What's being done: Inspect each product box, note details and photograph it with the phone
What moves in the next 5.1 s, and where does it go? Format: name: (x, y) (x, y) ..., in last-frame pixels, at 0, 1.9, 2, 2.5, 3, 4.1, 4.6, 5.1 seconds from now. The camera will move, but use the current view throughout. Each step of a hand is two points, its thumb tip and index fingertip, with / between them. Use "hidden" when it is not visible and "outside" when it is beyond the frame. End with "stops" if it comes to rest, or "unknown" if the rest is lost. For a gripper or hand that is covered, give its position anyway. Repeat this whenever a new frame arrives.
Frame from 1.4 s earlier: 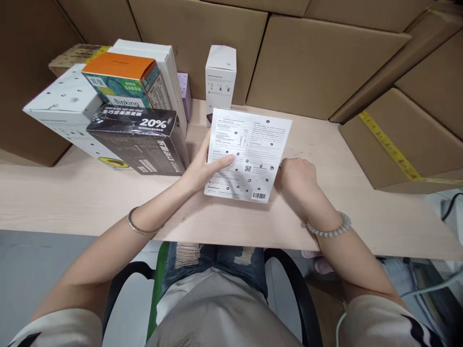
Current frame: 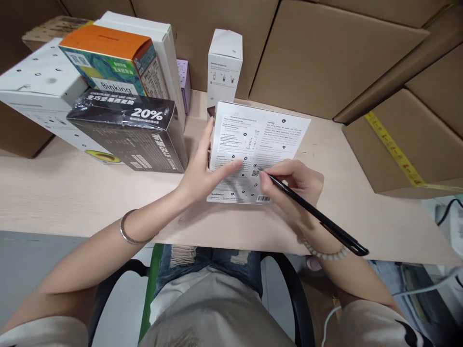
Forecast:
white dotted Super Meal box with green label: (255, 154) (237, 140) (237, 140) (238, 136) (236, 136) (224, 122) (223, 119) (240, 130)
black pen: (315, 212) hidden hidden hidden hidden hidden hidden (286, 187)
black smartphone: hidden hidden hidden hidden hidden (293, 153) (279, 161) (304, 139)
left hand: (238, 168)/(219, 116) (222, 146)/(205, 110) (222, 145)/(205, 110) (224, 148)/(203, 103) (221, 153)/(197, 104) (223, 150)/(187, 101) (222, 149)/(185, 102) (230, 163)/(197, 102)
right hand: (260, 174)/(266, 181) (251, 164)/(252, 159) unknown

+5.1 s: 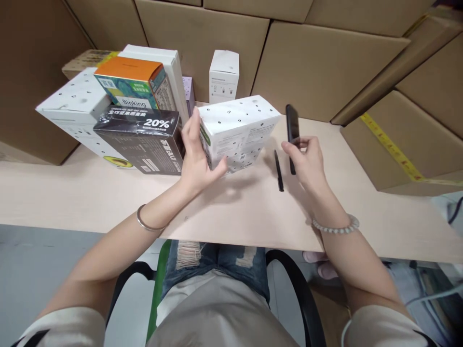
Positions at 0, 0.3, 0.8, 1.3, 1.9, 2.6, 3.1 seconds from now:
white dotted Super Meal box with green label: (239, 133) (235, 141) (221, 132) (210, 120) (201, 104) (196, 90) (198, 89)
white Super Meal box with brown label: (224, 76) (224, 76) (224, 76) (224, 76) (232, 84) (277, 107) (281, 137)
black smartphone: (293, 138) (266, 155) (249, 162) (249, 167) stops
left hand: (231, 163)/(200, 111) (240, 179)/(232, 138) (242, 172)/(231, 138) (232, 165)/(248, 141) (214, 148)/(224, 139) (246, 88)/(230, 60) (264, 122)/(258, 104)
right hand: (281, 145)/(293, 143) (257, 165)/(272, 158) (240, 170)/(252, 157) (232, 88)/(249, 65) (231, 87)/(245, 69) (295, 102)/(304, 82) (311, 127)/(306, 117)

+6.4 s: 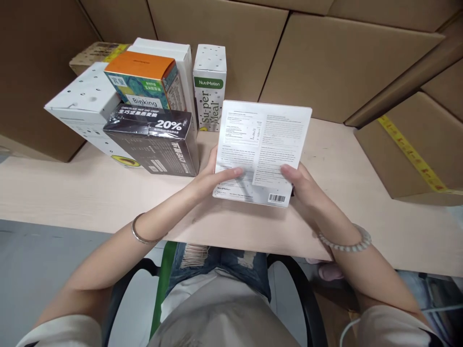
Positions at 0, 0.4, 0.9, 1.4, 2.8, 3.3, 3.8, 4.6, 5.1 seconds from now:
white Super Meal box with brown label: (260, 153) (261, 159) (261, 160) (275, 171) (256, 159) (255, 159) (257, 159) (255, 158) (252, 158)
black pen: hidden hidden hidden hidden (291, 170) (294, 160) (355, 175) (306, 123) hidden
left hand: (244, 170)/(232, 143) (247, 172)/(235, 148) (247, 172)/(237, 145) (253, 192)/(246, 150) (246, 165)/(238, 151) (247, 164)/(239, 151) (248, 168)/(241, 154) (247, 165)/(238, 151) (244, 162)/(240, 152)
right hand: (275, 164)/(265, 142) (259, 174)/(259, 143) (261, 172)/(259, 138) (287, 172)/(299, 134) (296, 170)/(290, 174) (298, 148)/(292, 149) (269, 167)/(279, 174) (293, 143)/(305, 167) (272, 167)/(275, 164)

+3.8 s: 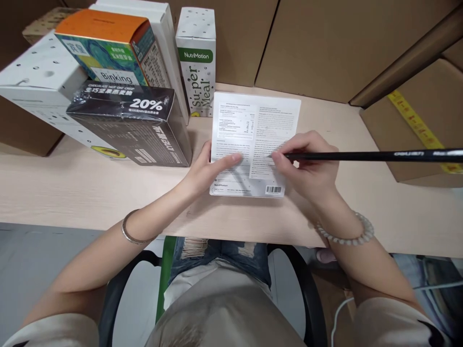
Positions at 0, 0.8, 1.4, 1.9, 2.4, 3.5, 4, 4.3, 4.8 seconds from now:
white Super Meal box with brown label: (254, 145) (252, 143) (249, 143) (247, 134) (242, 128) (230, 110) (232, 109) (234, 108) (237, 106)
black pen: (369, 155) (309, 99) hidden hidden (292, 144) stops
black smartphone: hidden hidden hidden hidden hidden (294, 131) (266, 163) (246, 188) (250, 189)
left hand: (243, 155)/(236, 140) (241, 152)/(233, 137) (239, 148)/(235, 138) (236, 148)/(223, 127) (235, 142)/(215, 118) (230, 137)/(199, 108) unknown
right hand: (267, 152)/(278, 159) (294, 125)/(306, 152) (271, 154)/(273, 151) unknown

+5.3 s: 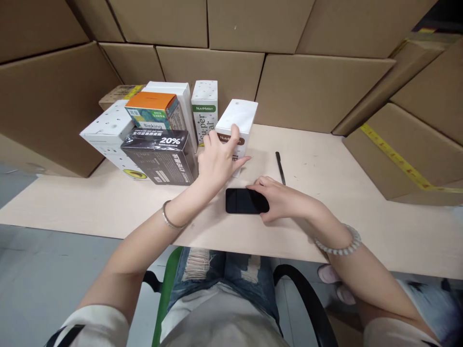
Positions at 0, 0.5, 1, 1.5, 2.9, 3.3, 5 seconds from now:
white Super Meal box with brown label: (236, 127) (232, 105) (230, 103) (228, 110) stops
black smartphone: (247, 200) (243, 193) (244, 190) (244, 191) (237, 192) stops
dark brown shrink-wrapped 20% box: (161, 156) (161, 156) (161, 156) (161, 156) (264, 146) (258, 155) (231, 163)
left hand: (253, 157)/(232, 127) (244, 136)/(241, 103) (253, 120)/(240, 96) (246, 144)/(247, 115) (230, 168)/(225, 172) (241, 169)/(239, 166) unknown
right hand: (264, 216)/(245, 195) (256, 207)/(241, 186) (254, 203)/(241, 184) (255, 195)/(245, 186) (286, 154)/(291, 157) (274, 167)/(275, 162) (260, 195)/(253, 188)

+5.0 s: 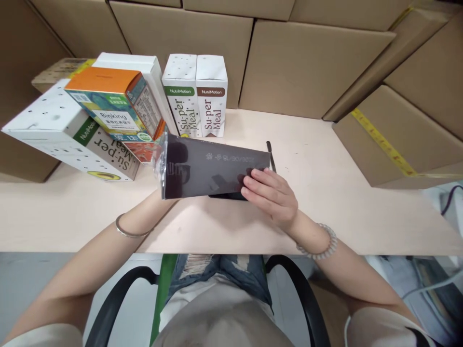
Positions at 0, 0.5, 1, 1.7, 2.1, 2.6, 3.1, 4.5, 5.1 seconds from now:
dark brown shrink-wrapped 20% box: (213, 168) (225, 149) (228, 156) (240, 176) (240, 177) (248, 192) (242, 196) (236, 187) (235, 165)
right hand: (251, 196)/(243, 194) (249, 173)/(248, 150) (248, 178)/(258, 146) (237, 183)/(244, 166) (244, 175)/(249, 160) (255, 164)/(252, 163) (276, 146)/(246, 163) (253, 176)/(254, 150) (267, 159)/(257, 125)

